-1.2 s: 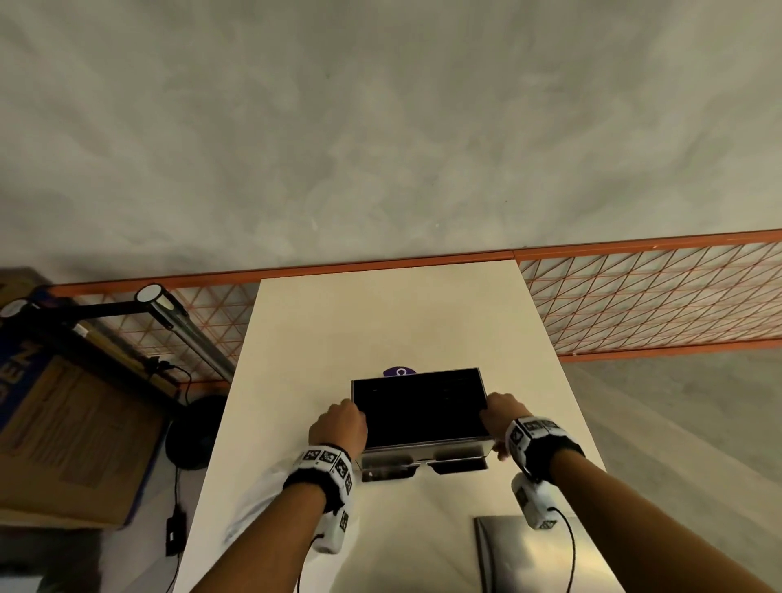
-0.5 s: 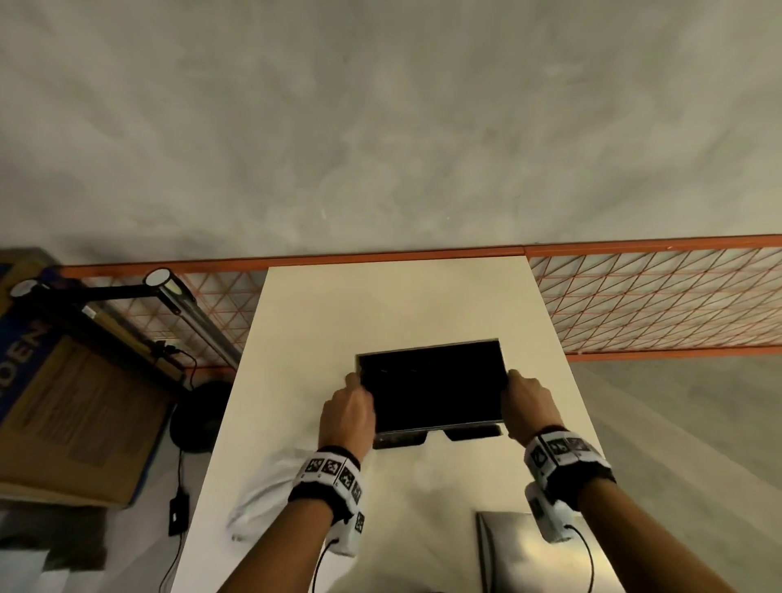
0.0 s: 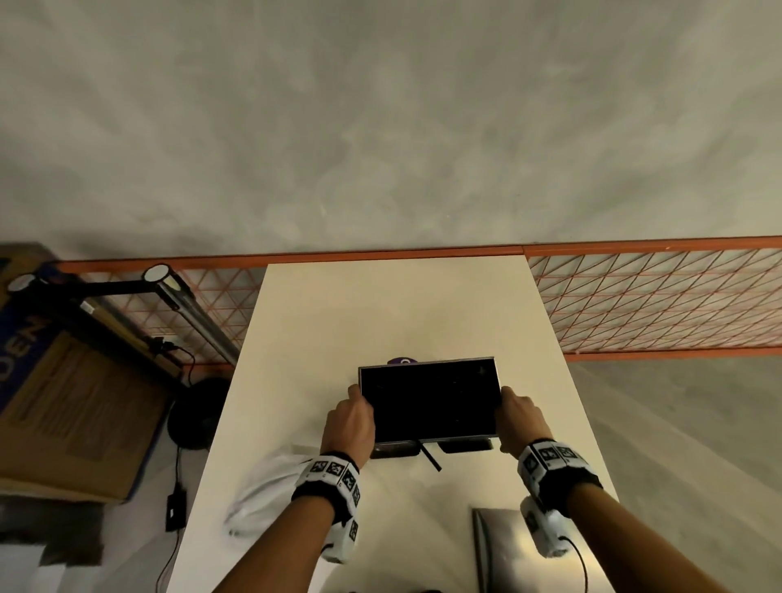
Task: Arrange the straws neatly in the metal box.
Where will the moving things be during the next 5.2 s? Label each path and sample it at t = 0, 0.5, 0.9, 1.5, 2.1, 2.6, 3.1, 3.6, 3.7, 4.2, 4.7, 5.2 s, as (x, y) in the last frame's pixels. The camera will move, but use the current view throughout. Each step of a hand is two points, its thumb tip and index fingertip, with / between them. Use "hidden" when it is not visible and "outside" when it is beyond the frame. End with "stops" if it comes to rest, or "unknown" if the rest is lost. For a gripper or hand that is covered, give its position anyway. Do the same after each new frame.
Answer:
left hand: (363, 401)/(360, 403) (368, 404)/(365, 405) (372, 396)/(365, 405) (372, 396)/(364, 406) (371, 392)/(364, 404) stops
right hand: (506, 417)/(504, 412) (429, 427)/(423, 409) (414, 414)/(415, 391) (407, 401)/(411, 383) (409, 412)/(414, 404) (395, 430)/(406, 415) (396, 405)/(399, 389) (412, 414)/(413, 403) (410, 431)/(416, 426) (452, 381)/(469, 378) (451, 387)/(450, 388) (456, 380)/(469, 379)

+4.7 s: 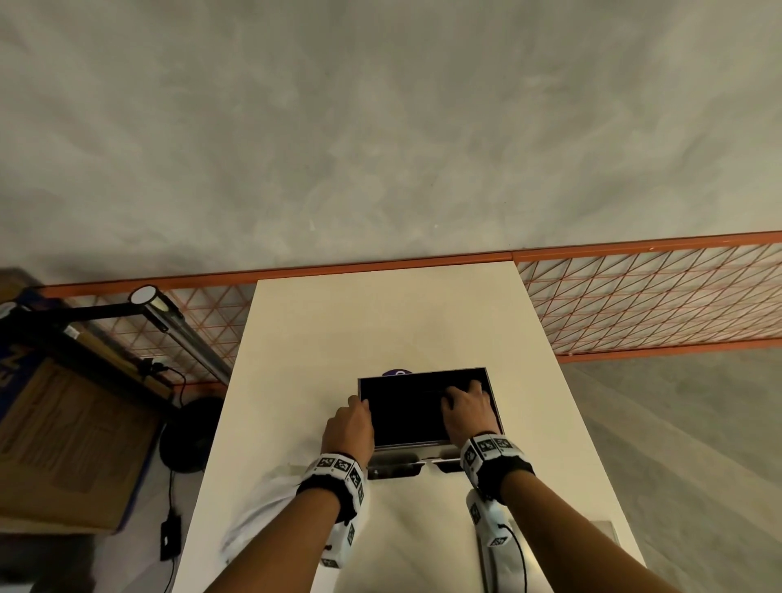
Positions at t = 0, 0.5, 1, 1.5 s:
right hand: (447, 398)/(446, 400) (452, 391)/(465, 389) (450, 401)/(461, 395) (405, 441)/(406, 436)

